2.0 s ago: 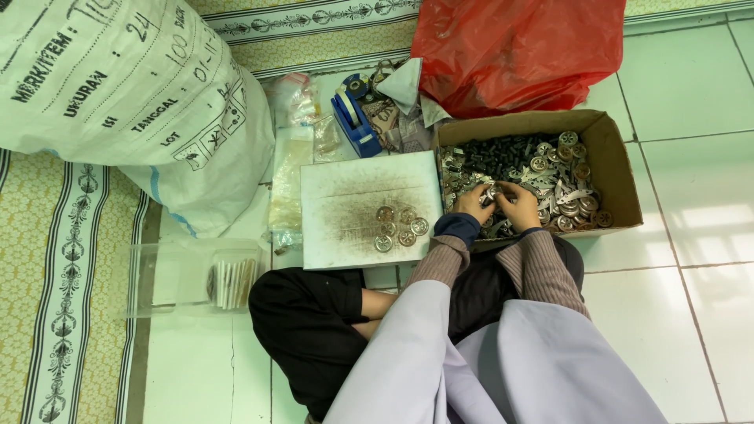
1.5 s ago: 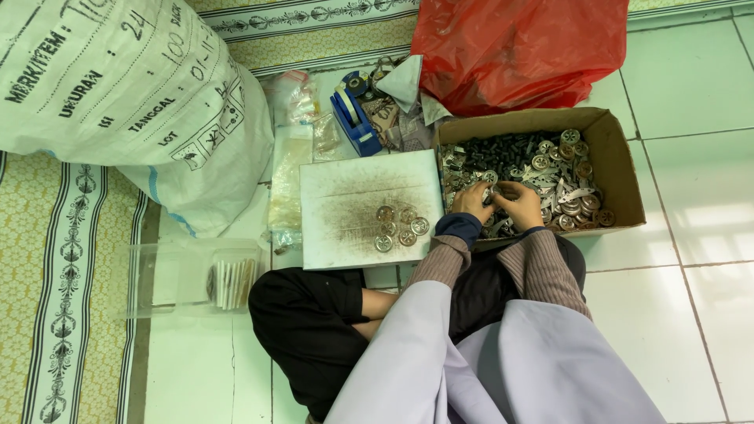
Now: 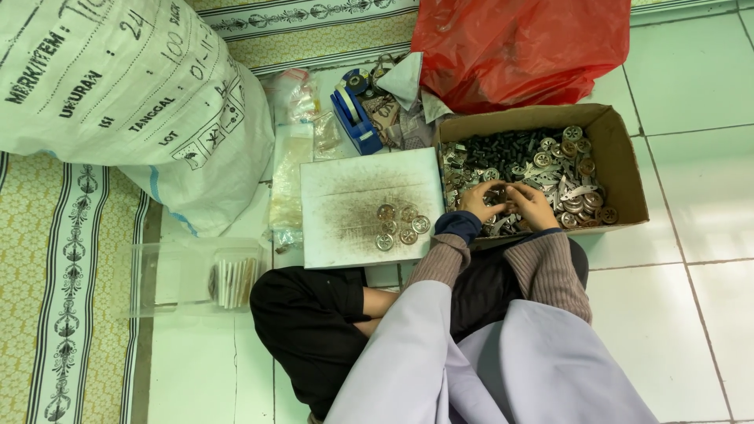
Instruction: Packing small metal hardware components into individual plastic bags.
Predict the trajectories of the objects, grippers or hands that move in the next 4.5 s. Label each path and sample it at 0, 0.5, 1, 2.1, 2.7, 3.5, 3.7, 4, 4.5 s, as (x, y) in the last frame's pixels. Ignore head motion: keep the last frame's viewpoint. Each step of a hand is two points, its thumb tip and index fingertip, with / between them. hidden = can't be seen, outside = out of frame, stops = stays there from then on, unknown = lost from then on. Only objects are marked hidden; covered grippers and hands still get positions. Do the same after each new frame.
round perforated metal disc: hidden hidden hidden hidden hidden hidden hidden (488, 187) (388, 226)
round perforated metal disc: hidden hidden hidden hidden hidden hidden hidden (516, 189) (412, 222)
left hand: (507, 204)/(504, 181) (515, 204)/(505, 185) (510, 201)/(508, 181) (400, 243)/(403, 223) (427, 237)/(414, 212) (480, 206)/(480, 204) (481, 198)/(483, 197) (498, 187)/(495, 178) (395, 224)/(392, 222)
right hand: (507, 187)/(503, 186) (515, 187)/(508, 185) (508, 192)/(520, 176) (414, 247)/(412, 231) (438, 232)/(431, 215) (492, 205)/(489, 199) (492, 203)/(492, 193) (510, 181)/(506, 177) (407, 222)/(407, 215)

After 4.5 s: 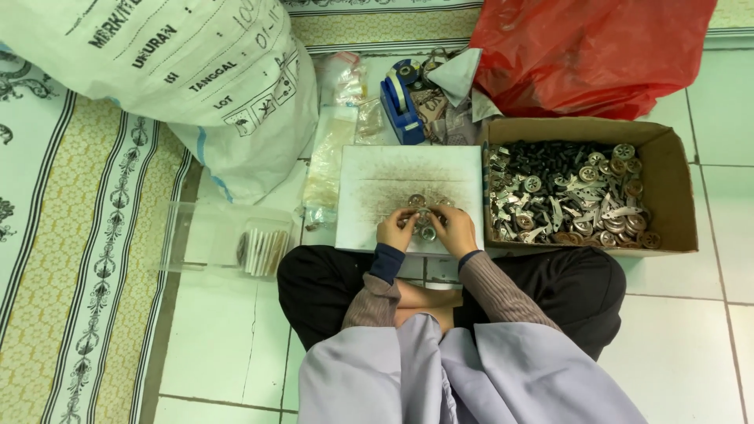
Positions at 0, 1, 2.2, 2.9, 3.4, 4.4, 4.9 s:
round perforated metal disc: hidden (501, 199) (483, 205) hidden hidden hidden hidden
left hand: (416, 216)/(413, 214) (503, 205)/(503, 192) (483, 207)/(481, 199) (432, 220)/(428, 203) (431, 213)/(429, 193) (400, 190)/(391, 171) (350, 205)/(342, 188)
right hand: (430, 215)/(430, 208) (516, 198)/(519, 185) (490, 204)/(495, 192) (453, 212)/(456, 192) (432, 222)/(435, 197) (414, 198)/(415, 181) (373, 202)/(379, 177)

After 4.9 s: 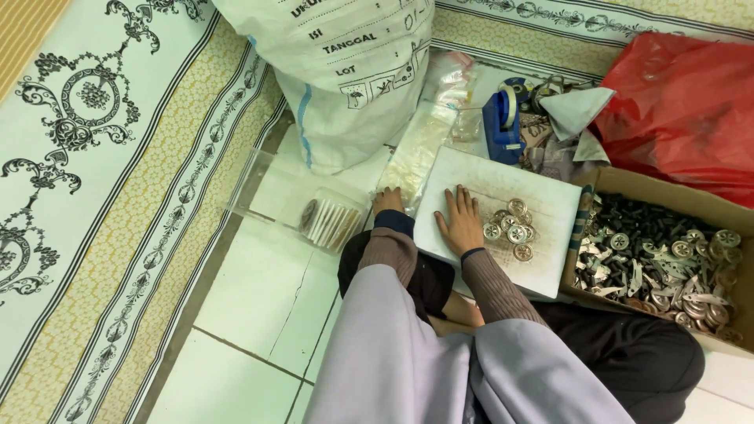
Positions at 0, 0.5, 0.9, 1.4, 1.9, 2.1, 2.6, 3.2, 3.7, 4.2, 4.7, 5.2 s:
small clear plastic bag: hidden (400, 186) (451, 241) (459, 240) (464, 234) (462, 234) (448, 223) (449, 221) (457, 229) (452, 226) (444, 223) (488, 221)
round perforated metal disc: (522, 252) (522, 252) (522, 252) (522, 252) (522, 252) (522, 252) (521, 247) (521, 242) (491, 239) (483, 235) (470, 230) hidden
round perforated metal disc: hidden hidden hidden hidden hidden hidden hidden hidden hidden hidden (526, 243) (495, 223)
left hand: (400, 207)/(397, 189) (405, 181)/(404, 180) (461, 238)/(456, 237) (463, 235)/(464, 234) (465, 241)/(461, 231) (471, 247)/(467, 230) (464, 235)/(459, 228) (470, 233)/(464, 228) (478, 240)/(474, 236) (471, 233)/(467, 232) (457, 221)/(455, 220) (479, 215)/(475, 212)
right hand: (435, 211)/(446, 189) (439, 212)/(449, 195) (472, 236)/(469, 215) (477, 236)/(481, 223) (463, 239)/(488, 215) (481, 238)/(489, 215) (499, 231)/(516, 212) (515, 230)/(526, 217) (489, 226)/(498, 218) (486, 233)/(495, 217) (512, 233)/(517, 225) (503, 224)/(513, 203)

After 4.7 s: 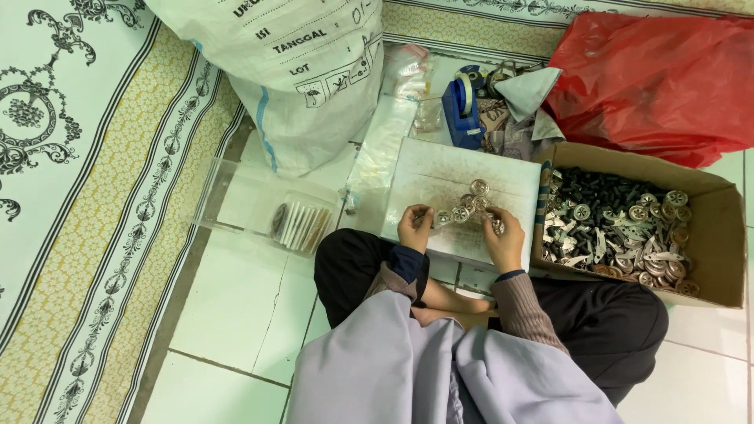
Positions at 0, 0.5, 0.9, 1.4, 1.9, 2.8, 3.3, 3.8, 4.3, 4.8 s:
small clear plastic bag: (417, 214) (457, 208) (418, 182) (406, 179) (440, 194) (460, 186) (419, 152) (402, 154) (419, 176) (450, 189)
round perforated metal disc: (497, 225) (463, 209) hidden hidden hidden hidden hidden hidden hidden hidden
round perforated metal disc: hidden hidden (459, 209) (453, 208) (483, 182) (481, 174) hidden hidden hidden hidden
round perforated metal disc: hidden hidden hidden hidden hidden hidden (471, 207) (465, 205) (468, 207) (481, 168)
left hand: (430, 211)/(428, 210) (448, 202)/(443, 200) (402, 170)/(398, 163) (399, 165)/(397, 159) (435, 180)/(431, 174) (457, 172)/(452, 170) (393, 135)/(403, 144) (390, 147)/(387, 144) (410, 160)/(409, 155) (451, 173)/(450, 169)
right hand: (483, 217)/(487, 208) (471, 209)/(479, 187) (491, 183)/(491, 167) (457, 214)/(450, 199) (478, 185)/(487, 168) (475, 178)/(493, 157) (506, 160)/(525, 137) (466, 214)/(460, 194) (466, 212)/(471, 195) (475, 172)/(494, 151)

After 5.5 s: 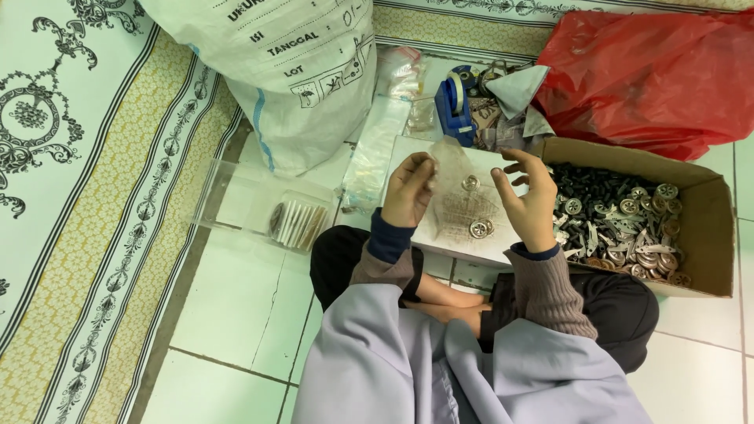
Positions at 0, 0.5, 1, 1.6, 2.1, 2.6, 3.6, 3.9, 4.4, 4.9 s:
small clear plastic bag: (448, 183) (414, 192) (427, 196) (462, 200) (461, 197) (447, 185) (428, 194) (432, 196) (445, 202) (447, 209)
round perforated metal disc: (470, 183) (470, 183) (470, 183) hidden hidden hidden (470, 198) (477, 201) (477, 180) hidden
round perforated metal disc: (479, 228) (477, 226) (483, 231) (503, 182) (491, 187) hidden hidden hidden hidden hidden
left hand: (427, 165)/(428, 159) (402, 177)/(405, 172) (427, 168)/(429, 162) (459, 182)/(458, 176) (456, 179)/(455, 174) (427, 161)/(428, 159) (412, 173)/(414, 169) (417, 177)/(419, 173) (429, 182)/(433, 178) (427, 183)/(432, 181)
right hand: (495, 167)/(503, 149) (476, 237)/(476, 214) (477, 237)/(493, 223) (497, 179)/(515, 172) (500, 171)/(501, 180) (494, 157)/(501, 145) (463, 206)/(478, 194) (465, 212)/(479, 196) (473, 188)/(479, 177) (468, 192)/(461, 155)

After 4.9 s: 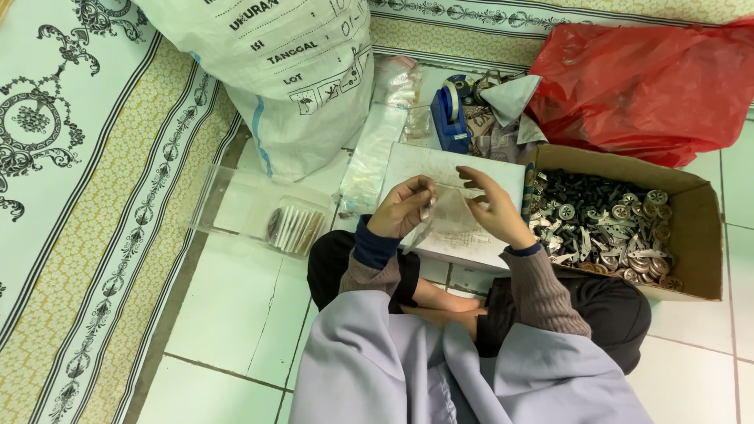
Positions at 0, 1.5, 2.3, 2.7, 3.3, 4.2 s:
small clear plastic bag: (448, 217) (448, 209) (458, 228) (467, 221) (465, 233) (465, 222)
left hand: (429, 191)/(433, 189) (439, 225)/(445, 237) (457, 239)/(455, 227) (461, 239)/(454, 224) (462, 249)/(462, 238) (462, 240)/(451, 205)
right hand: (468, 200)/(461, 164) (459, 221)/(470, 215) (481, 226)/(478, 220) (502, 220)/(500, 215) (496, 231)/(504, 216) (495, 231)/(491, 213)

